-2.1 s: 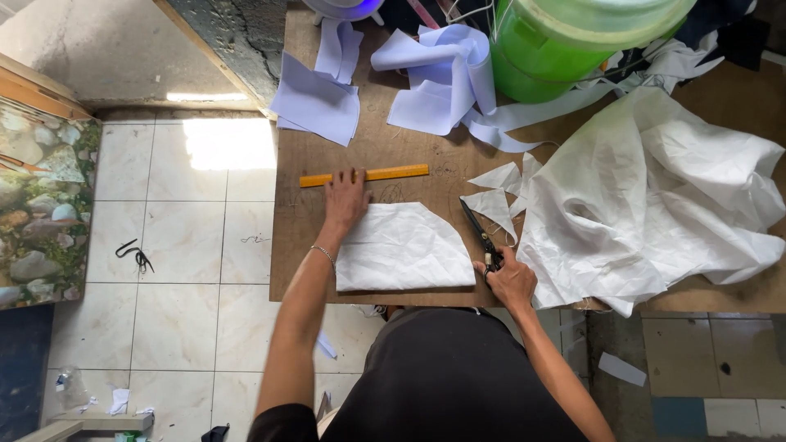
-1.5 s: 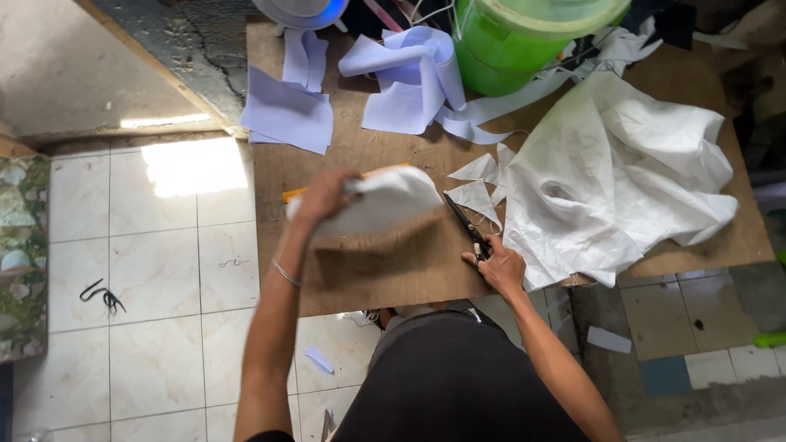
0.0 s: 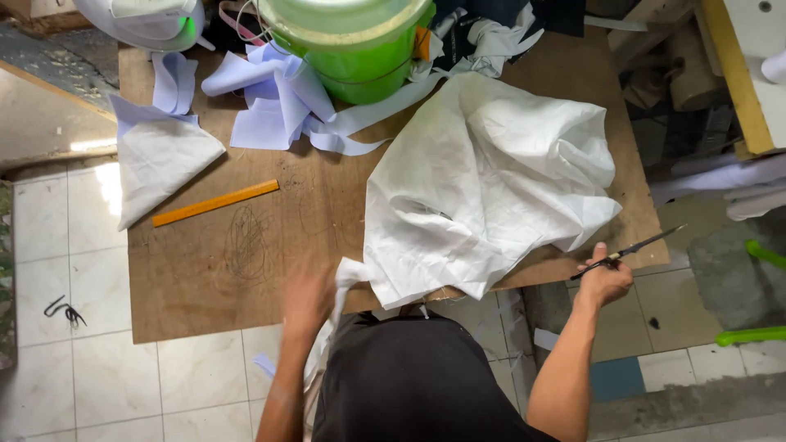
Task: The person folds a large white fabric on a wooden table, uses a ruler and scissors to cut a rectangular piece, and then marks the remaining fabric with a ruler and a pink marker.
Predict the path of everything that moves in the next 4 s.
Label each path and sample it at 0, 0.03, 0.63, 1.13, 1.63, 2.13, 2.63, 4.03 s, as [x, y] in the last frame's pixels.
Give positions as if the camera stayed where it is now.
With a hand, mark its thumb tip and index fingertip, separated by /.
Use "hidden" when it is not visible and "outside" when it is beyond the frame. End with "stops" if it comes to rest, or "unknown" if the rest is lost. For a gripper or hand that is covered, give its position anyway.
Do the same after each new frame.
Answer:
large white fabric: [485, 184] [485, 184] [473, 184] [454, 169] [400, 185] [345, 194] [330, 201] [292, 185]
black-handled scissors: [624, 252] [623, 251] [616, 217] [601, 219] [597, 213] [589, 222] stops
white fabric scraps: [338, 295] [323, 318] hidden hidden hidden hidden hidden hidden
left hand: [332, 286]/[331, 266] [353, 267]/[347, 244] [297, 219]/[286, 199] [357, 211]/[338, 213] [300, 215]/[285, 207] [279, 290]/[259, 257] [230, 219]/[234, 214] [123, 49]/[69, 70]
right hand: [599, 243]/[604, 256] [602, 242]/[607, 254] [588, 233]/[609, 226] [576, 238]/[596, 228] [570, 238]/[588, 222] [351, 267]/[358, 245] [249, 240]/[258, 222] [291, 187]/[300, 152]

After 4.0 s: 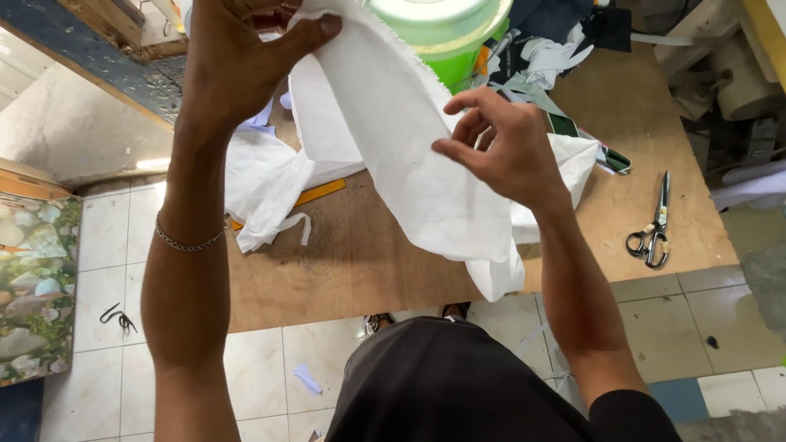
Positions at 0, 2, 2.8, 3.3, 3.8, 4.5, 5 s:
large white fabric: [405, 160] [406, 67] [393, 64] [427, 183] [428, 204] [440, 194] [440, 194]
right hand: [431, 147]/[446, 115] outside/[729, 18] unknown

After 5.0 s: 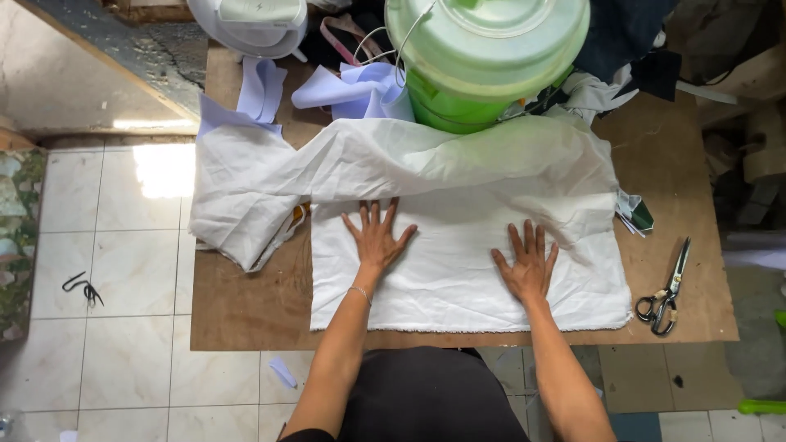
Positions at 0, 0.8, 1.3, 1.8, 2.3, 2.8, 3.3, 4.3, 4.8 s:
large white fabric: [448, 221] [448, 221] [448, 221] [448, 221] [448, 221] [456, 228] [488, 233] [461, 234] [457, 223]
orange ruler: [326, 246] [326, 246] [326, 246] [326, 246] [326, 246] [326, 246] [326, 246] [259, 220] [503, 246]
left hand: [417, 228]/[396, 205] [392, 289]/[377, 261] [313, 292]/[295, 283] [312, 222]/[304, 208] [326, 238]/[317, 216] [346, 276]/[339, 258] [285, 233]/[272, 210] [282, 215]/[282, 216] [435, 261]/[430, 257]
right hand: [493, 251]/[510, 228] [509, 290]/[523, 262] [512, 297]/[526, 269] [503, 295]/[519, 269] [355, 240]/[355, 232] [247, 219]/[245, 205] [501, 204]/[520, 195] [348, 201]/[341, 187] [597, 174]/[618, 168]

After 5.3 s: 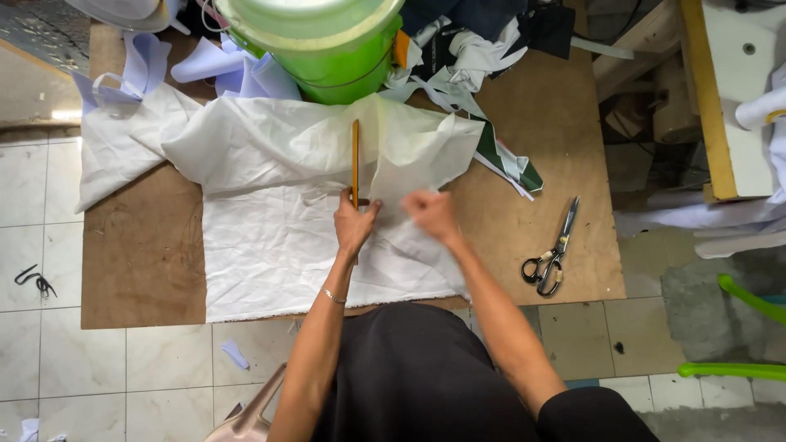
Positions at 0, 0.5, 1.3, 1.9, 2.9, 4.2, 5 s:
large white fabric: [325, 196] [328, 198] [337, 187] [344, 197] [344, 197] [343, 198] [265, 248]
orange ruler: [356, 178] [301, 221] [269, 239] [262, 241] [551, 221] [541, 211] [541, 211]
pink marker: hidden hidden [454, 214] [439, 275] [554, 225] [218, 298] [339, 292]
left hand: [380, 200]/[354, 188] [310, 242]/[301, 239] [271, 265]/[257, 255] [265, 269]/[247, 250] [339, 213]/[332, 188] [190, 170]/[170, 132] outside
right hand: [409, 200]/[410, 200] [518, 145]/[527, 136] [445, 220]/[456, 215] [429, 274]/[449, 262] [536, 233]/[554, 216] [207, 318]/[209, 302] [281, 356]/[282, 375]

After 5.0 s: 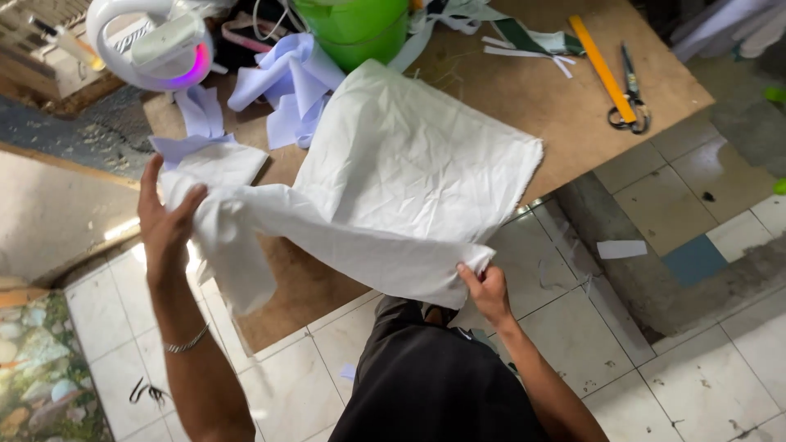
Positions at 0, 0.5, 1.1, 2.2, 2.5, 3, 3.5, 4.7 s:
large white fabric: [399, 184] [409, 156] [411, 160] [426, 131] [421, 143] [419, 142] [425, 127] [371, 176]
pink marker: [471, 206] [536, 169] [536, 172] [544, 164] [543, 170] [544, 167] [545, 161] [479, 126]
left hand: [204, 186]/[166, 156] [340, 39]/[333, 27] [438, 117]/[437, 80] [464, 2]/outside [436, 107]/[447, 89] [416, 92]/[411, 89] [458, 119]/[457, 100] [403, 180]/[378, 160]
right hand: [460, 266]/[469, 284] [516, 164]/[525, 181] [519, 169]/[525, 181] [530, 155]/[534, 167] [527, 162]/[532, 167] [524, 164]/[532, 174] [526, 160]/[535, 171] [464, 141]/[472, 134]

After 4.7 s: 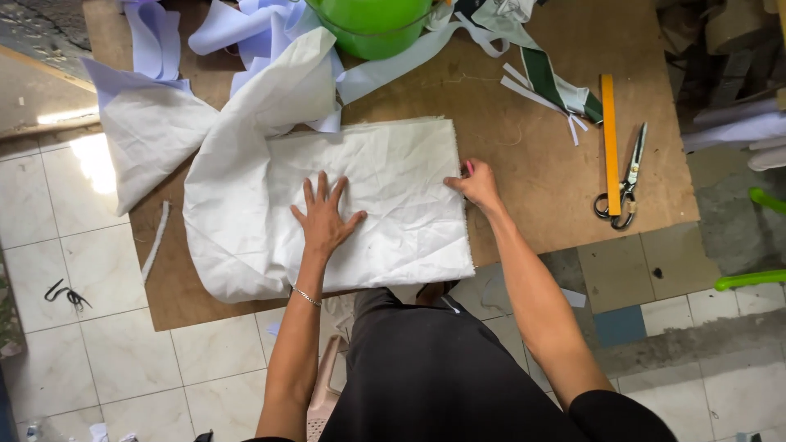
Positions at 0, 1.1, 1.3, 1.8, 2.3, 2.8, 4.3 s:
orange ruler: [610, 145] [610, 145] [610, 145] [610, 145] [610, 145] [610, 145] [486, 173]
pink marker: [468, 168] [474, 226] [474, 225] [478, 225] [479, 217] [575, 184] [487, 200]
left hand: [364, 213]/[345, 180] [401, 258]/[392, 231] [345, 253]/[329, 230] [371, 237]/[350, 214] [317, 135]/[306, 123] [375, 152]/[365, 132] [313, 136]/[310, 128]
right hand: [446, 180]/[458, 172] [459, 242]/[472, 220] [458, 243]/[471, 221] [458, 232]/[471, 217] [462, 224]/[475, 207] [557, 183]/[568, 180] [457, 211]/[483, 188]

